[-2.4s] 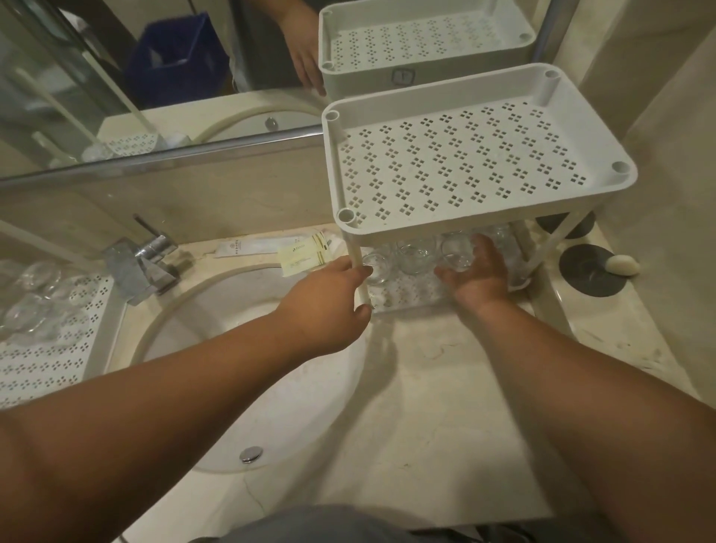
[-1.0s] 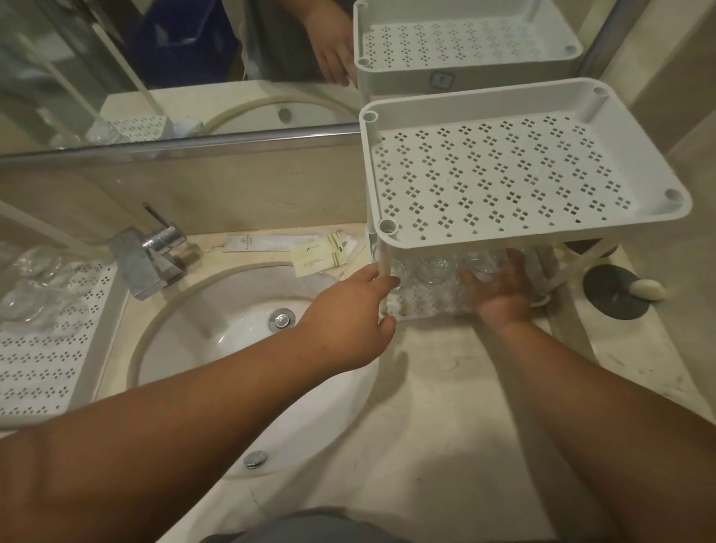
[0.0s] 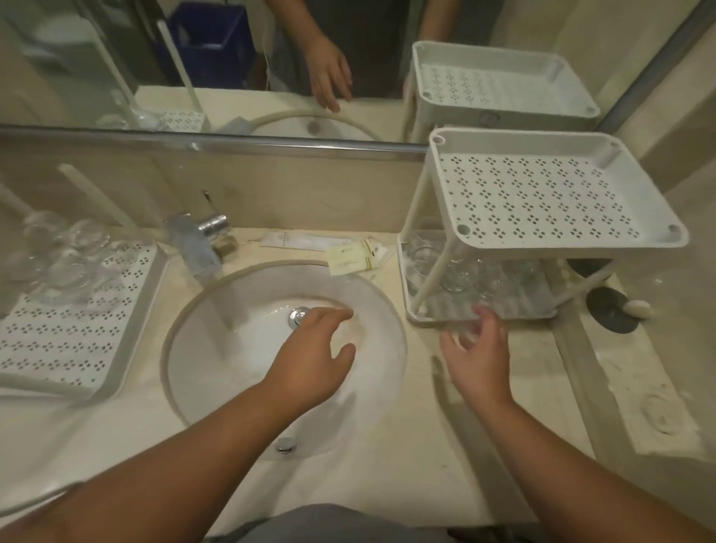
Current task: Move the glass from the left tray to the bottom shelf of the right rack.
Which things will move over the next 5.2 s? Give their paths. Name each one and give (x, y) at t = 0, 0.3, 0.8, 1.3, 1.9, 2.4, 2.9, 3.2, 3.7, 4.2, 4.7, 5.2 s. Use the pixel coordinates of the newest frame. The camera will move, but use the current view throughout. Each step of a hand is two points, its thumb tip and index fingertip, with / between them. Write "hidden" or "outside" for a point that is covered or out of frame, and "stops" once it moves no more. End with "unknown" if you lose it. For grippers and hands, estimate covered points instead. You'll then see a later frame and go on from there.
clear drinking glass: (70, 278) (70, 278) (70, 278) (70, 278) (70, 291) (41, 274) outside outside outside outside outside (54, 265)
left hand: (351, 343)/(352, 310) (250, 346)/(254, 313) (51, 305)/(40, 257) outside (4, 294)/(6, 270) outside outside outside outside outside outside (32, 373)/outside
right hand: (444, 330)/(472, 304) (339, 355)/(351, 321) (103, 321)/(81, 272) (38, 284)/(31, 242) (61, 304)/(53, 269) (22, 296)/(7, 254) outside outside outside outside outside (9, 298)/(60, 206)

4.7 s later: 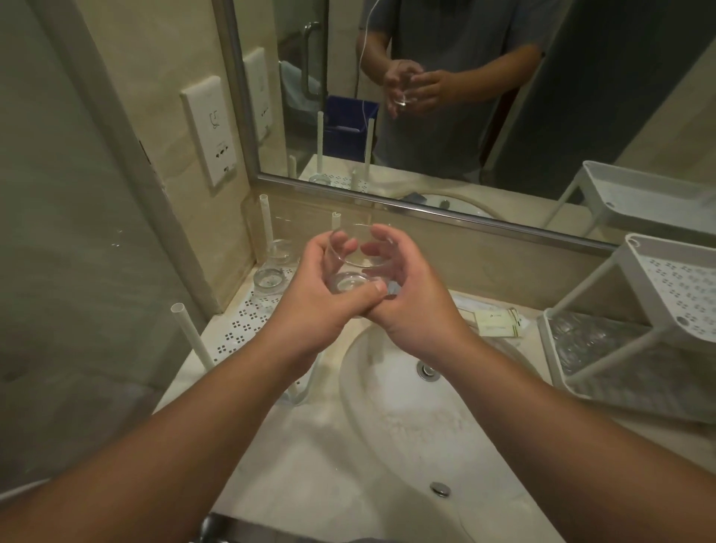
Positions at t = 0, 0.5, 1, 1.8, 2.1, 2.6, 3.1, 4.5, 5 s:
clear drinking glass: (359, 263) (421, 290) (534, 341) (667, 404) (662, 391) (635, 375) (622, 377) (652, 381) hidden
left hand: (381, 293)/(352, 237) (451, 364)/(405, 237) (514, 388)/(517, 303) (652, 411)/(633, 360) (654, 391)/(638, 337) (652, 380)/(664, 332) (651, 374)/(663, 334) (540, 384)/(530, 344) (404, 334)/(397, 295)
right hand: (342, 304)/(368, 228) (395, 307)/(428, 251) (511, 364)/(539, 311) (631, 418)/(663, 380) (629, 400)/(662, 373) (607, 388)/(637, 362) (596, 389)/(619, 368) (563, 399)/(600, 375) (426, 349)/(452, 309)

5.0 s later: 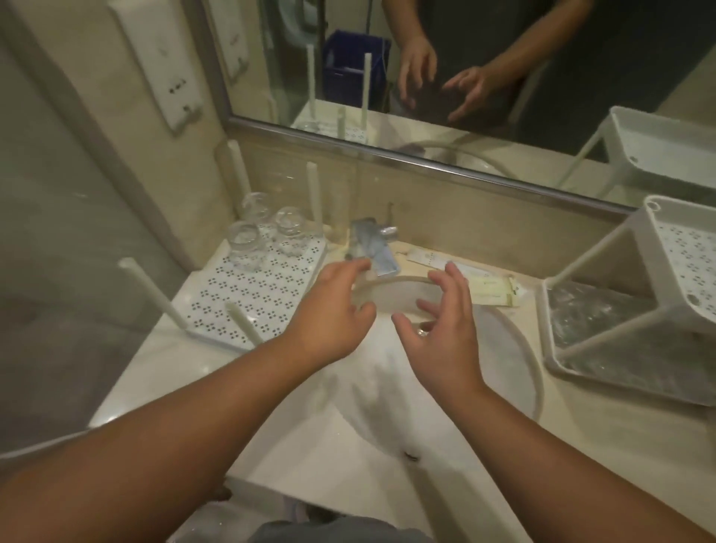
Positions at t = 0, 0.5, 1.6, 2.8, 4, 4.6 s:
clear drinking glass: (291, 228) (291, 228) (280, 233) (289, 229) (479, 274) (704, 382)
left hand: (371, 301)/(368, 258) (276, 235)/(275, 200) (257, 254)/(258, 234) (258, 214)/(347, 270) (512, 305)/(472, 220) outside/(704, 344)
right hand: (394, 317)/(426, 276) (295, 254)/(301, 212) (284, 248)/(282, 218) (287, 264)/(272, 195) (458, 314)/(488, 245) (642, 405)/(684, 327)

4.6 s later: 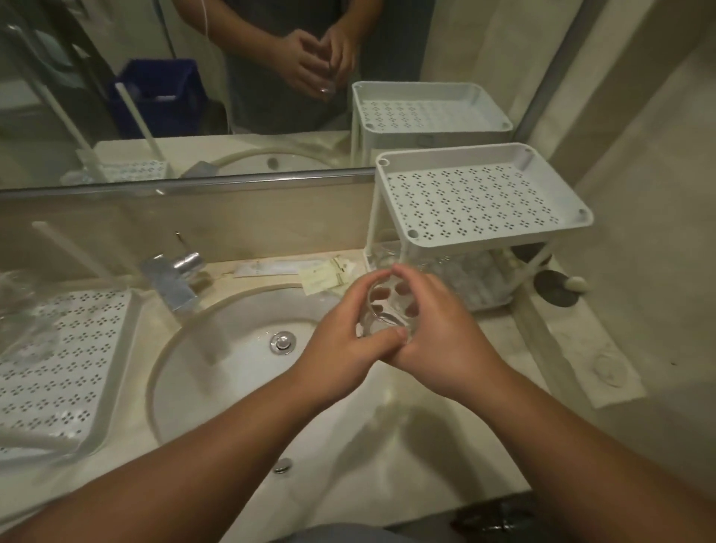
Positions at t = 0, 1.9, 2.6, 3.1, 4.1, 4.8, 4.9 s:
clear drinking glass: (389, 307) (509, 272) (504, 275) (492, 278) hidden hidden hidden
left hand: (401, 332)/(396, 272) (434, 316)/(419, 283) (409, 310)/(404, 283) (375, 330)/(368, 303) (17, 338)/(1, 300) outside outside
right hand: (373, 343)/(386, 263) (492, 273)/(494, 252) (490, 284)/(481, 250) (463, 327)/(464, 315) (76, 357)/(68, 329) (22, 291)/outside (29, 290)/outside

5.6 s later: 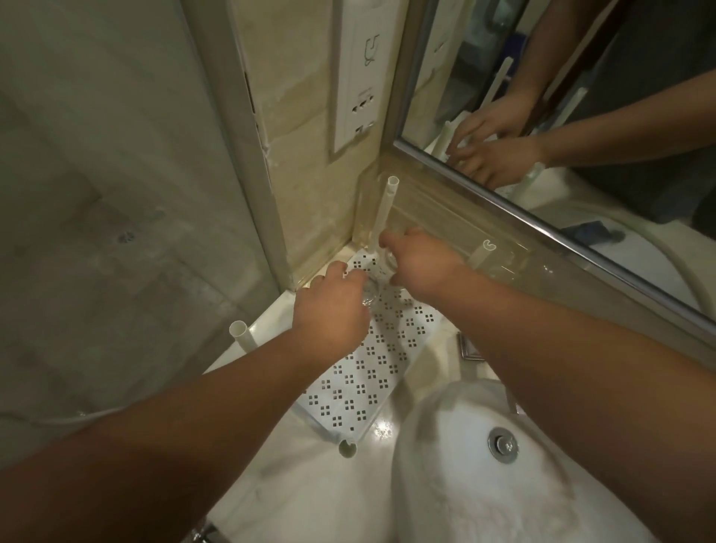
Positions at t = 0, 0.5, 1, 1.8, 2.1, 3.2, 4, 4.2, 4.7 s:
clear drinking glass: (386, 261) (416, 247) (423, 383) (511, 415) (622, 498) outside outside outside outside
left hand: (365, 303)/(362, 271) (394, 276)/(414, 306) (392, 319)/(486, 447) (570, 448)/(501, 355) outside/(631, 401) outside outside outside outside
right hand: (398, 276)/(385, 242) (407, 288)/(397, 223) (413, 430)/(391, 354) (575, 493)/(607, 418) outside outside outside outside outside

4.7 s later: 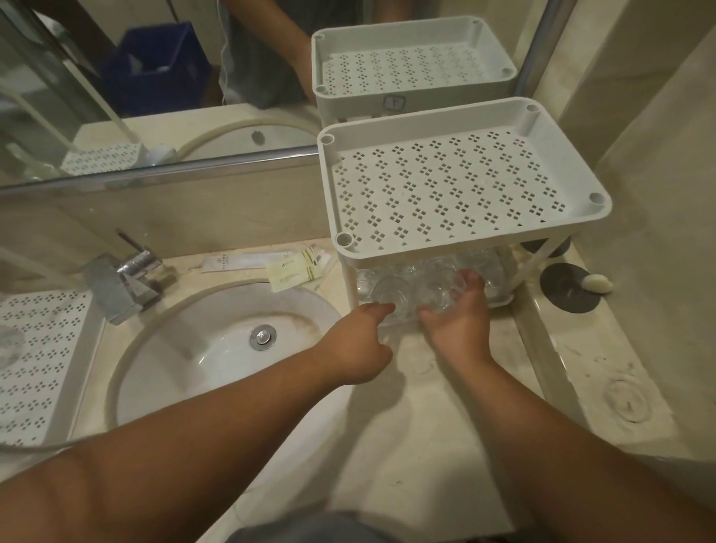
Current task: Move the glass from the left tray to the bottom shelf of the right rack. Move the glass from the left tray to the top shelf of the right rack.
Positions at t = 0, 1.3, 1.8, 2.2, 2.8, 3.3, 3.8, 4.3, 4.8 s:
clear drinking glass: (8, 346) (8, 346) (8, 346) (8, 346) (8, 346) (3, 337) outside outside outside
left hand: (381, 345)/(390, 300) (329, 352)/(365, 330) (192, 373)/(221, 360) outside outside outside outside outside outside
right hand: (417, 304)/(452, 273) (424, 339)/(420, 314) (257, 362)/(235, 352) (41, 363)/(25, 341) outside outside outside outside outside

